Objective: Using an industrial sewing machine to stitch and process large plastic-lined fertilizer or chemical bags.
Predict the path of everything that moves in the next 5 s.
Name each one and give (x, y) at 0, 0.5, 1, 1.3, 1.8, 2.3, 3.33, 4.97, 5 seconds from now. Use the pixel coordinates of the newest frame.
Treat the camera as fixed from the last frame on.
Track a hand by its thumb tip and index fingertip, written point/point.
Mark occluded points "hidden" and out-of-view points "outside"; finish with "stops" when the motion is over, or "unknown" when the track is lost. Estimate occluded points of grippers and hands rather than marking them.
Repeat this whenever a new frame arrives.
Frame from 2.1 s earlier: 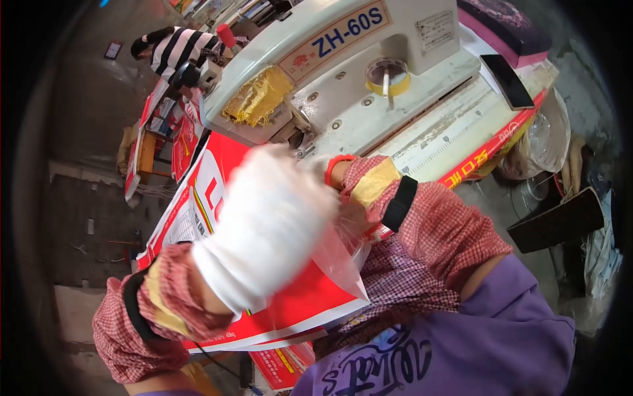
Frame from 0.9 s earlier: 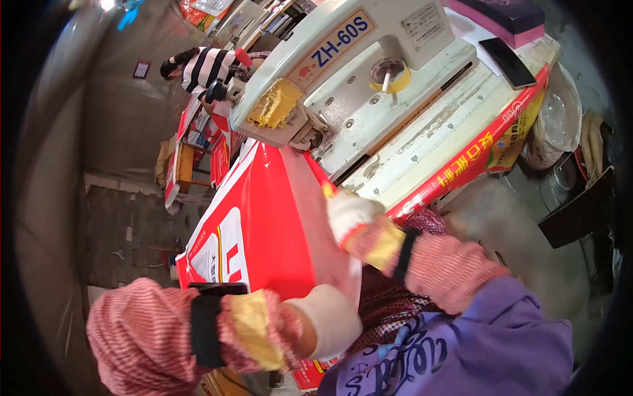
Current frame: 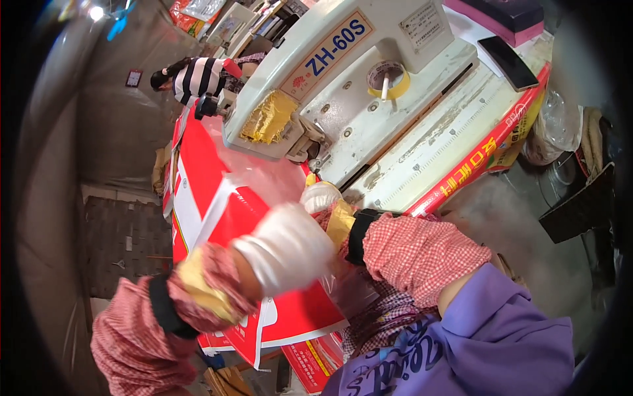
red and white plastic-lined fertilizer bag: (229, 208) (255, 236) (270, 209) (258, 207) (208, 193) (215, 232) (275, 368) (320, 353) (320, 353)
left hand: (316, 267)/(300, 259) (359, 330)/(363, 317) (258, 253)/(251, 248) (350, 294)/(347, 289) (277, 201)/(278, 201) (174, 334)/(155, 330) outside (375, 391)/(370, 394) (374, 390)/(369, 393)
right hand: (328, 199)/(330, 197) (320, 193)/(317, 188) (344, 205)/(342, 200) (332, 201)/(335, 197) (296, 222)/(294, 186) (238, 311)/(246, 307) (280, 328)/(287, 318) (319, 318)/(322, 317) (318, 319)/(321, 317)

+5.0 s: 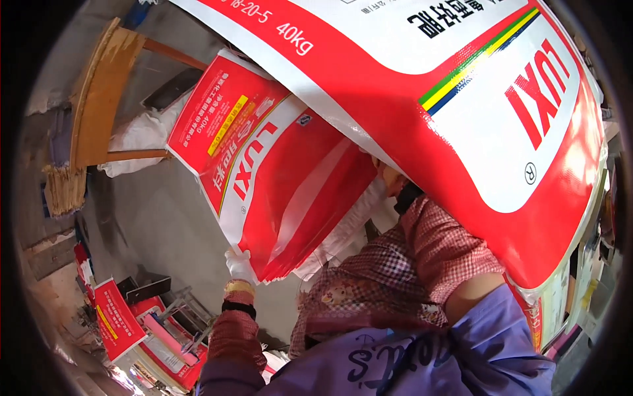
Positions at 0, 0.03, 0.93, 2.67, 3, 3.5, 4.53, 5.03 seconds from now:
red and white plastic-lined fertilizer bag: (269, 163) (269, 164) (268, 170) (278, 173) (282, 184) stops
red and white plastic-lined fertilizer bag: (475, 74) (475, 74) (475, 74) (475, 74) (475, 74) (475, 74) (525, 62) (505, 30)
left hand: (247, 252)/(237, 247) (247, 252)/(237, 246) (319, 236)/(310, 224) (311, 251)/(301, 242) (290, 281)/(291, 277) (351, 225)/(347, 201) (579, 273)/(566, 275) (592, 292)/(598, 288)
right hand: (356, 152)/(355, 150) (356, 152)/(354, 151) (359, 164)/(358, 163) (350, 199)/(351, 195) (354, 216)/(355, 210) (468, 285)/(459, 267) (539, 297)/(534, 279) (555, 204)/(551, 184)

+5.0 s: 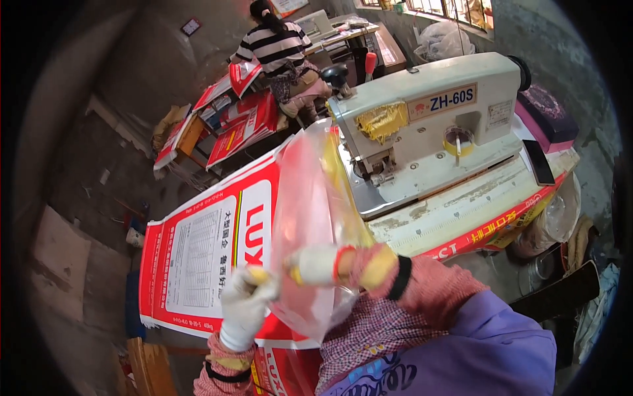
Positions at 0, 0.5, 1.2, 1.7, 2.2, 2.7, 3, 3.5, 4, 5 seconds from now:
red and white plastic-lined fertilizer bag: (237, 247) (244, 263) (258, 263) (272, 258) (283, 267) (280, 270) (276, 255) (314, 257) (314, 259) (286, 200)
left hand: (274, 287)/(268, 285) (302, 246)/(306, 231) (296, 139)/(295, 137) (242, 75)/(239, 77) (255, 89)/(253, 88) (251, 95)/(250, 93) (282, 106)/(278, 105) (344, 158)/(355, 152) (346, 181)/(344, 181) (387, 259)/(385, 239)
right hand: (299, 266)/(293, 264) (290, 207)/(291, 199) (287, 246)/(287, 242) (349, 287)/(346, 274) (379, 257)/(377, 226) (369, 261)/(372, 259) (339, 269)/(334, 262) (421, 297)/(414, 287) (427, 320)/(423, 303) (361, 207)/(358, 203)

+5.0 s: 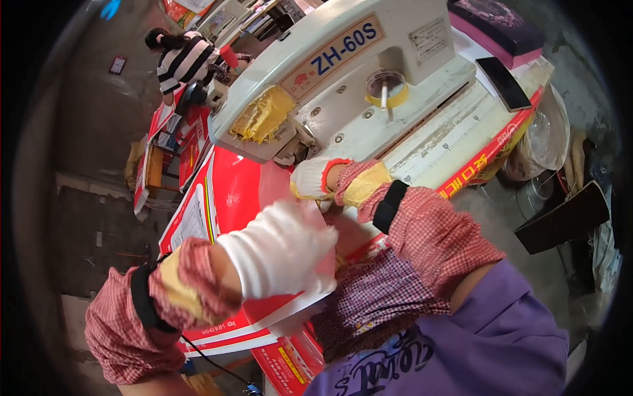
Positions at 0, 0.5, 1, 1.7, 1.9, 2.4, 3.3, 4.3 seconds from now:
red and white plastic-lined fertilizer bag: (237, 213) (254, 242) (276, 265) (245, 242) (256, 219) (254, 206) (176, 208) (183, 340)
left hand: (320, 270)/(314, 247) (273, 364)/(271, 359) (326, 379)/(322, 372) (353, 336)/(346, 334) (343, 335)/(324, 322) (338, 300)/(347, 292) (278, 186)/(279, 185) (240, 379)/(247, 367)
right hand: (308, 197)/(306, 193) (317, 214)/(315, 209) (335, 205)/(337, 201) (311, 208)/(315, 194) (306, 214)/(310, 200) (306, 220)/(292, 218) (295, 203)/(291, 190) (306, 275)/(300, 269)

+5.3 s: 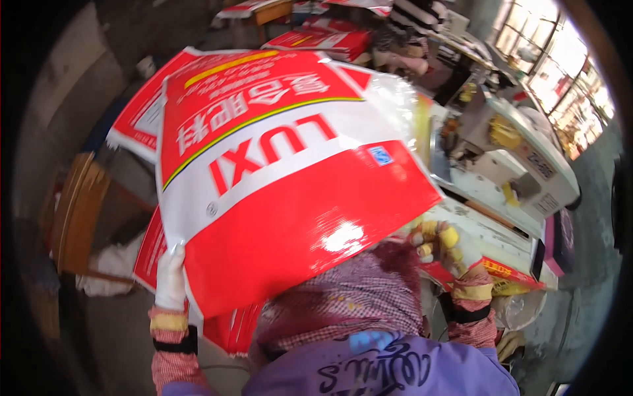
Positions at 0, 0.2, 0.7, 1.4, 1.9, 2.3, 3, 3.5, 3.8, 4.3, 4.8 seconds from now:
red and white plastic-lined fertilizer bag: (277, 168) (252, 186) (158, 249) (213, 273) (220, 252) (230, 275) stops
red and white plastic-lined fertilizer bag: (140, 119) (140, 119) (140, 119) (140, 119) (140, 119) (288, 112) (289, 104) (274, 100) (278, 110) (273, 121) (287, 134)
left hand: (181, 243)/(198, 244) (165, 247)/(176, 250) (158, 330)/(162, 325) (220, 343)/(219, 342) (205, 258)/(198, 251) (342, 191)/(336, 178) (326, 166)/(329, 165) (299, 135)/(306, 133) (268, 171)/(279, 169) (273, 281)/(278, 281) (365, 133)/(364, 131)
right hand: (445, 216)/(426, 221) (418, 189)/(405, 173) (236, 231)/(233, 220) (272, 261)/(279, 258) (292, 276)/(291, 279) (348, 251)/(340, 245) (356, 168)/(356, 166) (341, 177)/(341, 171) (273, 246)/(257, 246) (357, 125)/(352, 123) (309, 143)/(305, 129)

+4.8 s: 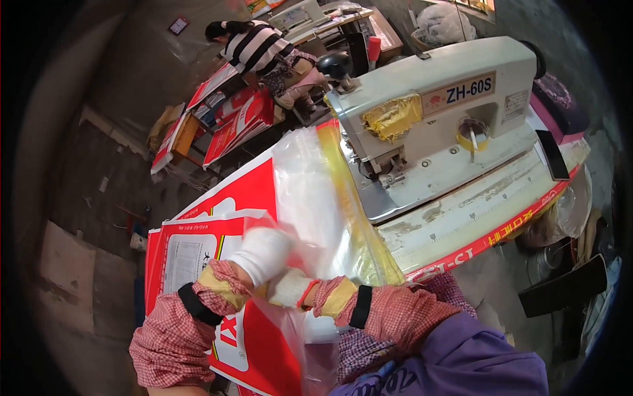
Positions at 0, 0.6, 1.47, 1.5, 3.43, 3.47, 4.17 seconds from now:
red and white plastic-lined fertilizer bag: (232, 297) (227, 264) (264, 272) (265, 272) (293, 245) (294, 244) (260, 228)
left hand: (283, 243)/(282, 242) (209, 101)/(209, 101) (260, 104)/(253, 105) (262, 105)/(255, 105) (311, 120)/(313, 114) (317, 132)/(317, 127) (299, 339)/(284, 327)
right hand: (254, 286)/(246, 274) (287, 362)/(270, 359) (386, 284)/(388, 246) (382, 284)/(383, 254) (369, 205)/(367, 191) (369, 202)/(366, 190) (367, 213)/(365, 206)

